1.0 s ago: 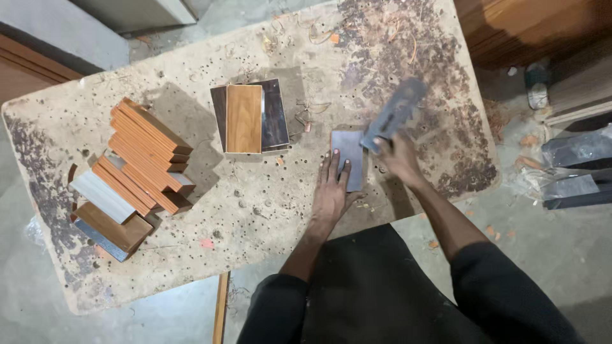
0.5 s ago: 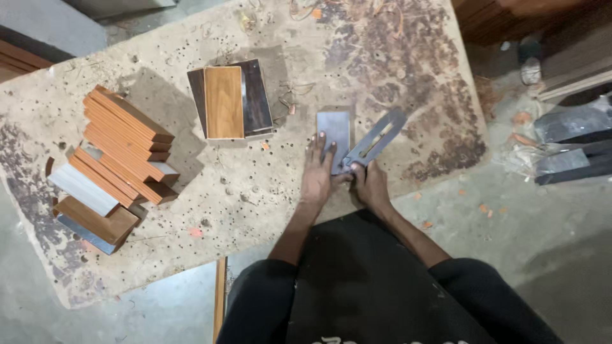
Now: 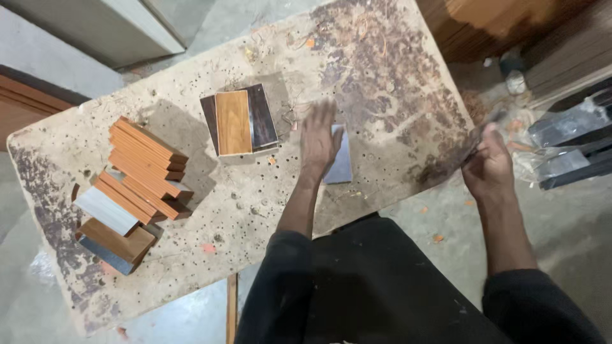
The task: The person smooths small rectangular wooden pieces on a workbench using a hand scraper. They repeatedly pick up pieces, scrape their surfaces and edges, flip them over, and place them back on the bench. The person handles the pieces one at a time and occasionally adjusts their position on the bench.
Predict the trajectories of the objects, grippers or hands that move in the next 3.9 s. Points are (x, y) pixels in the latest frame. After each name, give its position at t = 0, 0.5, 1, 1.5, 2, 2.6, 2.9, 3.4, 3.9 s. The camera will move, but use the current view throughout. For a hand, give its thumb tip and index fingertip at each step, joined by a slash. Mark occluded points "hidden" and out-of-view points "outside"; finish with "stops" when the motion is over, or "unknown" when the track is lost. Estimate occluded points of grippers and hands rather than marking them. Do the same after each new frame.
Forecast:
grey-purple rectangular wooden piece: (338, 156) (352, 169) (350, 178) (343, 171) (318, 177) (323, 176) (325, 168) (332, 162) (340, 168)
flat metal hand scraper: (475, 140) (397, 180) (385, 138) (391, 144) (376, 153) (364, 124) (389, 162) (374, 160) (382, 104)
left hand: (336, 127)/(327, 109) (334, 144)/(338, 133) (343, 149)/(337, 139) (326, 142)/(319, 136) (327, 150)/(326, 137) (334, 167)/(336, 160) (297, 158)/(288, 150) (311, 143)/(311, 129) (332, 165)/(328, 137)
right hand: (490, 132)/(478, 132) (355, 171)/(367, 154) (355, 155)/(350, 136) (355, 162)/(355, 138) (343, 160)/(344, 141) (350, 163)/(342, 145) (354, 176)/(356, 155) (332, 162)/(337, 148) (359, 104)/(365, 93)

